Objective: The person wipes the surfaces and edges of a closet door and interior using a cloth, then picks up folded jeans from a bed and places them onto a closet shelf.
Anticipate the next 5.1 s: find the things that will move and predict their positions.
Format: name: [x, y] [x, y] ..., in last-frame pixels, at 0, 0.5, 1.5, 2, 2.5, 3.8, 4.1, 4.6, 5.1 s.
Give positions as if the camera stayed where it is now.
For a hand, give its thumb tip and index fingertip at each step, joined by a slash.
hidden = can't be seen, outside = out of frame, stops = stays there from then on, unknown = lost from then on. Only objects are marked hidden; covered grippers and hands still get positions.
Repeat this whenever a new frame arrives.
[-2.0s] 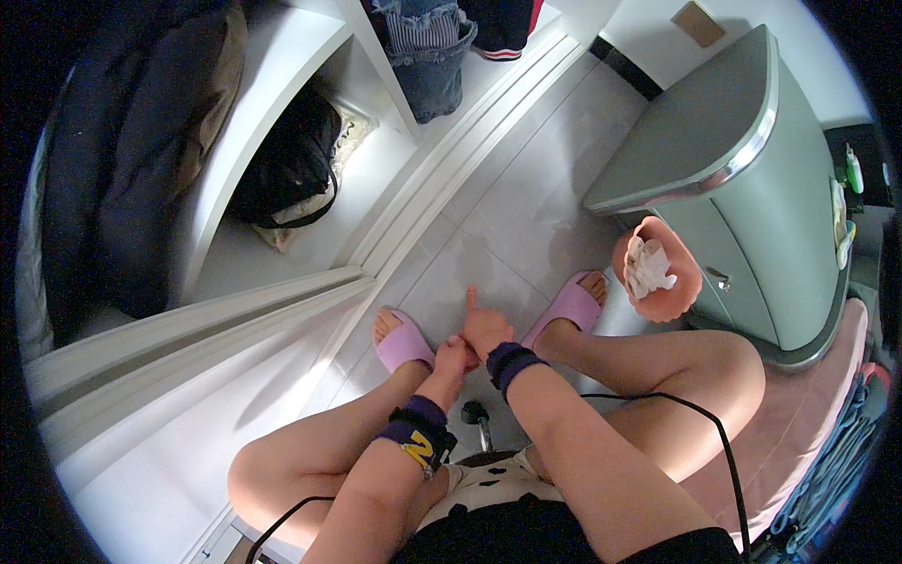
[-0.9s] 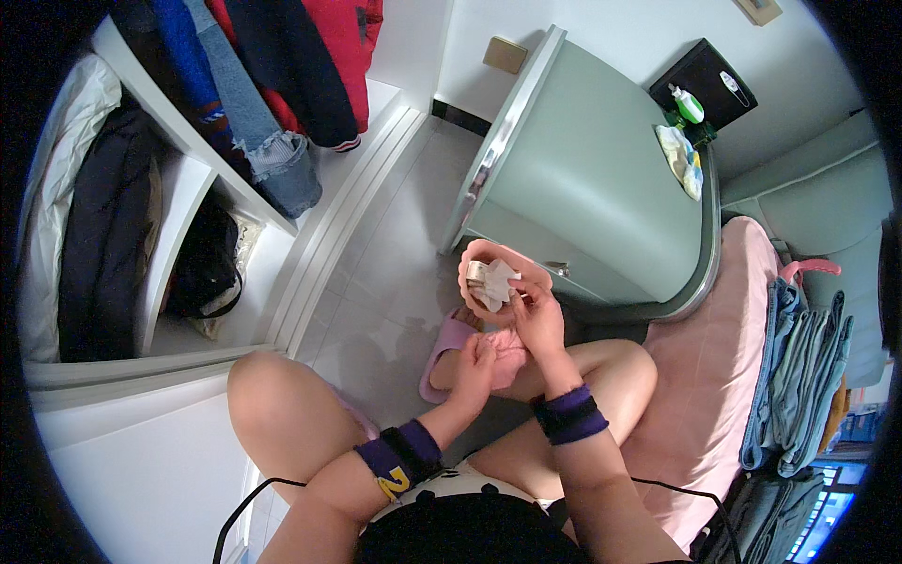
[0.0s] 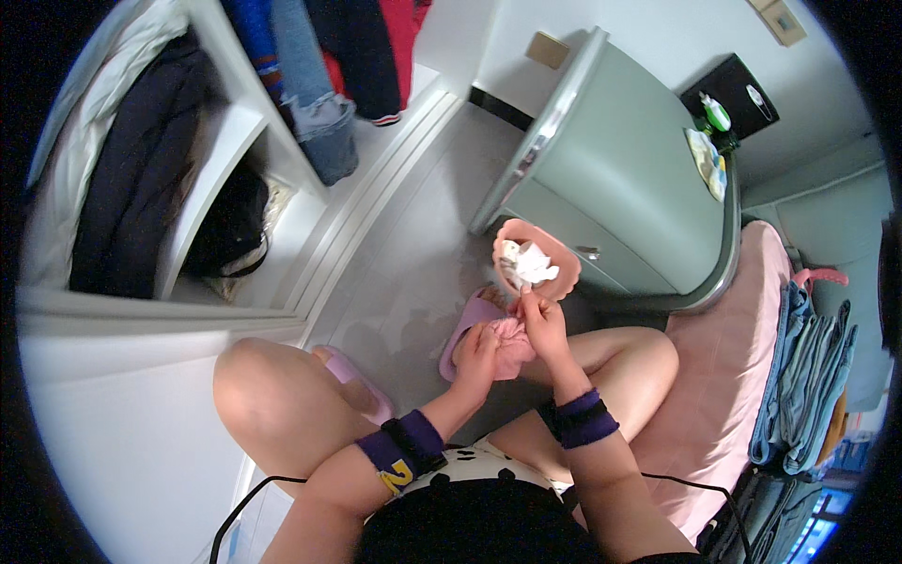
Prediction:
pink cleaning cloth: [509, 347] [423, 355] [413, 343] [411, 341] [427, 345] [504, 334] [500, 335] [411, 320] [390, 329]
left hand: [494, 332]/[500, 330] [406, 325]/[413, 326] [401, 331]/[406, 334] [400, 323]/[405, 326] [412, 321]/[418, 327] [494, 310]/[498, 313] [485, 312]/[490, 315] [398, 305]/[406, 304] [365, 318]/[375, 315]
right hand: [523, 296]/[516, 317] [415, 323]/[421, 321] [413, 303]/[412, 272] [409, 298]/[407, 274] [415, 295]/[417, 287] [535, 270]/[541, 268] [526, 268]/[531, 275] [409, 317]/[410, 304] [403, 310]/[407, 299]

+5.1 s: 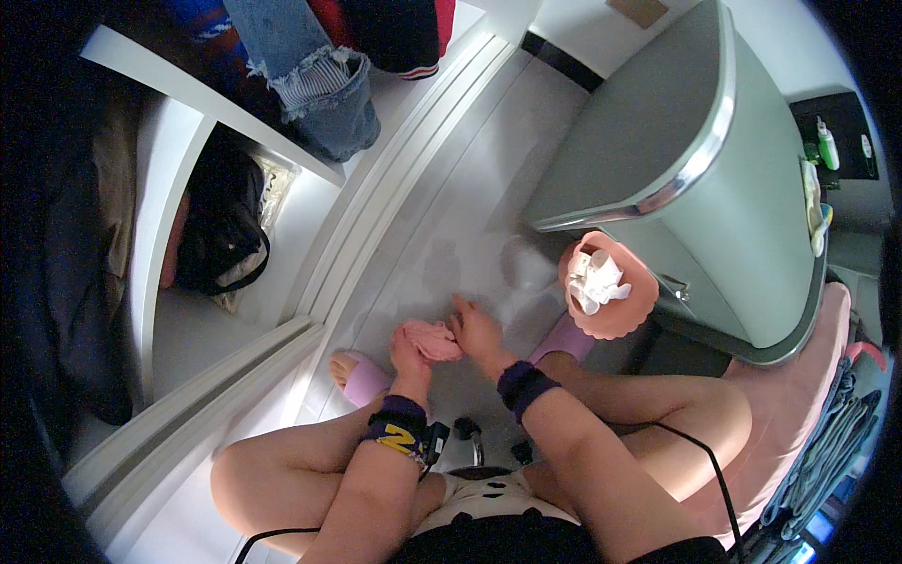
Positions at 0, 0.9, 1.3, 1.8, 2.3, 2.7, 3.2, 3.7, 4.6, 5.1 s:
pink cleaning cloth: [433, 340] [444, 345] [440, 348] [447, 351] [502, 356] [550, 376] [532, 352] [425, 378] [211, 388] [309, 406]
left hand: [402, 327]/[414, 322] [411, 327]/[418, 325] [411, 325]/[417, 328] [417, 327]/[421, 327] [478, 321]/[486, 320] [531, 333]/[542, 334] [510, 315]/[531, 310] [378, 409]/[363, 365] [214, 465]/[224, 439] [311, 406]/[310, 389]
right hand: [451, 325]/[455, 307] [466, 310]/[468, 297] [465, 304]/[468, 298] [478, 311]/[482, 309] [539, 335]/[543, 330] [625, 309]/[626, 307] [530, 380]/[544, 352] [451, 376]/[443, 361] [209, 387]/[207, 361] [329, 433]/[325, 427]

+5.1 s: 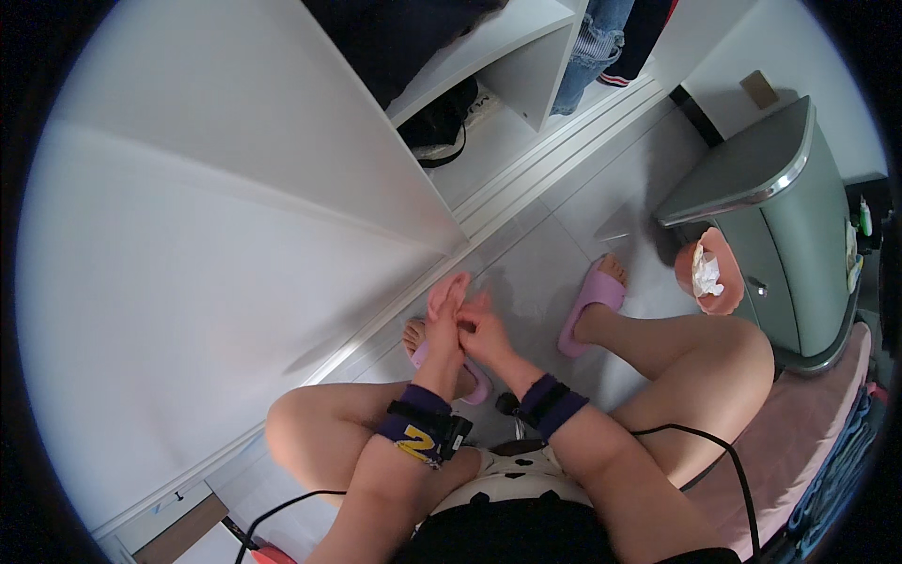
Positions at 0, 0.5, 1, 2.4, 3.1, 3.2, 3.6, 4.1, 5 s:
pink cleaning cloth: [450, 295] [417, 328] [435, 331] [439, 331] [458, 320] [462, 314] [496, 312] [475, 330] [595, 313]
left hand: [456, 293]/[458, 280] [403, 321]/[410, 310] [429, 327]/[433, 314] [439, 332]/[442, 314] [452, 319]/[458, 307] [457, 312]/[463, 302] [493, 305]/[499, 296] [471, 332]/[476, 328] [598, 308]/[593, 300]
right hand: [456, 328]/[453, 322] [446, 328]/[444, 301] [467, 325]/[460, 304] [504, 306]/[505, 303] [531, 281]/[533, 280] [541, 278]/[542, 276] [555, 284]/[557, 283] [518, 306]/[522, 303] [700, 278]/[704, 281]

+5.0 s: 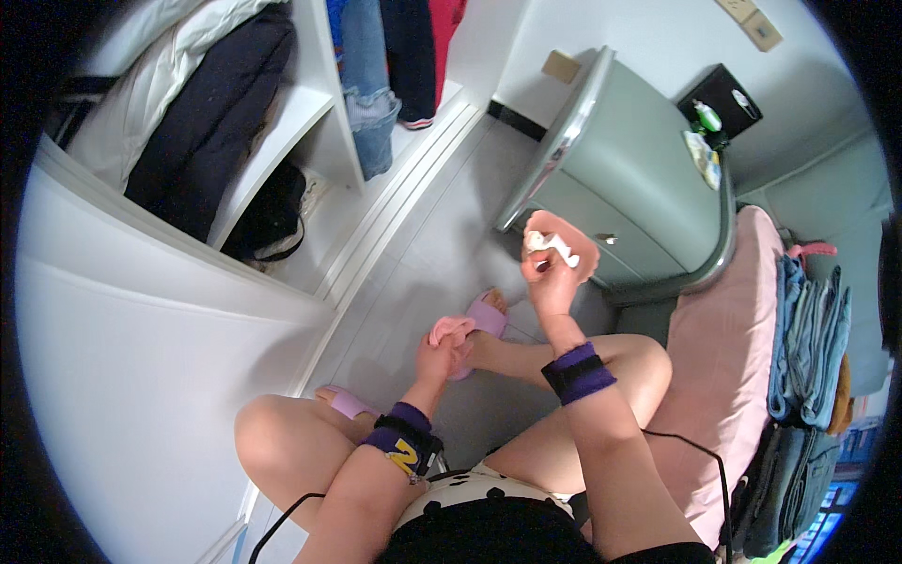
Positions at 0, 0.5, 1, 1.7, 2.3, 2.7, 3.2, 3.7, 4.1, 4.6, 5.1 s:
pink cleaning cloth: [452, 336] [486, 329] [494, 322] [493, 317] [506, 332] [478, 317] [492, 331] [478, 360] [416, 338] [354, 225] [245, 298]
left hand: [451, 331]/[449, 325] [484, 322]/[478, 315] [494, 311]/[490, 306] [494, 314]/[492, 310] [508, 335]/[514, 325] [480, 310]/[480, 308] [484, 333]/[493, 329] [466, 351]/[483, 347] [394, 320]/[414, 297] [368, 284]/[357, 217] [248, 331]/[234, 284]
right hand: [527, 264]/[535, 265] [606, 248]/[609, 246] [602, 247]/[605, 247] [528, 264]/[527, 254] [579, 272]/[586, 269] [590, 287]/[591, 286] [505, 342]/[507, 327] [466, 397]/[481, 375] [440, 396]/[450, 374] [351, 264]/[373, 202] [231, 285]/[226, 245]

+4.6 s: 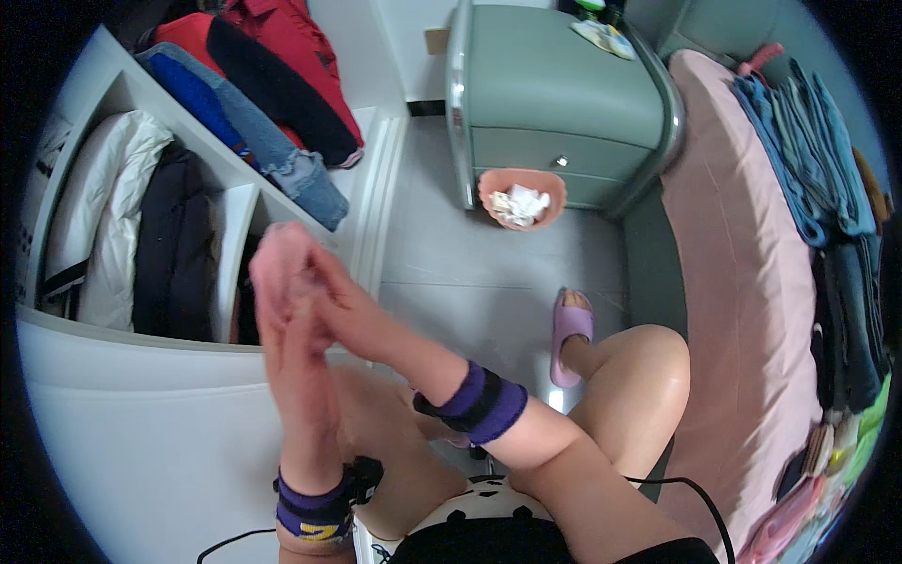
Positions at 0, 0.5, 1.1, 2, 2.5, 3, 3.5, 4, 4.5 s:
pink cleaning cloth: [285, 265] [253, 364] [292, 359] [345, 351] [296, 362] [131, 368] [172, 357] [80, 337] [216, 363]
left hand: [300, 300]/[283, 259] [260, 384]/[240, 356] [297, 381]/[286, 363] [349, 366]/[349, 355] [316, 388]/[309, 362] [160, 444]/[132, 363] [190, 430]/[144, 380] [124, 452]/[73, 384] [239, 432]/[185, 392]
right hand: [300, 294]/[300, 242] [235, 357]/[224, 332] [286, 363]/[276, 354] [341, 355]/[329, 347] [286, 352]/[284, 352] [107, 364]/[111, 334] [151, 356]/[151, 311] [58, 346]/[60, 289] [194, 363]/[194, 330]

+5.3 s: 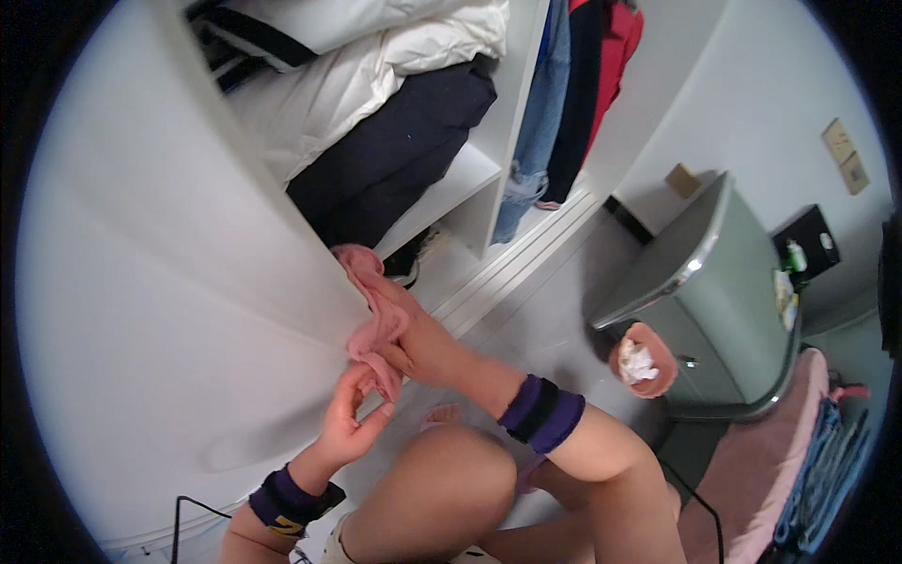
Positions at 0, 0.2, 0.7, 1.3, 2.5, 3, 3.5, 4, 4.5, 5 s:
pink cleaning cloth: [374, 313] [393, 327] [410, 348] [424, 353] [408, 341] [278, 197] [298, 227] [144, 121] [116, 60] [186, 305]
left hand: [392, 409]/[381, 362] [400, 401]/[396, 373] [419, 401]/[414, 377] [417, 377]/[423, 368] [420, 422]/[414, 371] [374, 400]/[312, 339] [385, 413]/[311, 353] [359, 406]/[207, 307] [319, 425]/[166, 356] [307, 477]/[230, 438]
right hand: [366, 351]/[360, 278] [391, 367]/[388, 318] [409, 368]/[403, 341] [418, 358]/[411, 350] [412, 343]/[401, 330] [267, 280]/[352, 57] [258, 265]/[372, 72] unknown

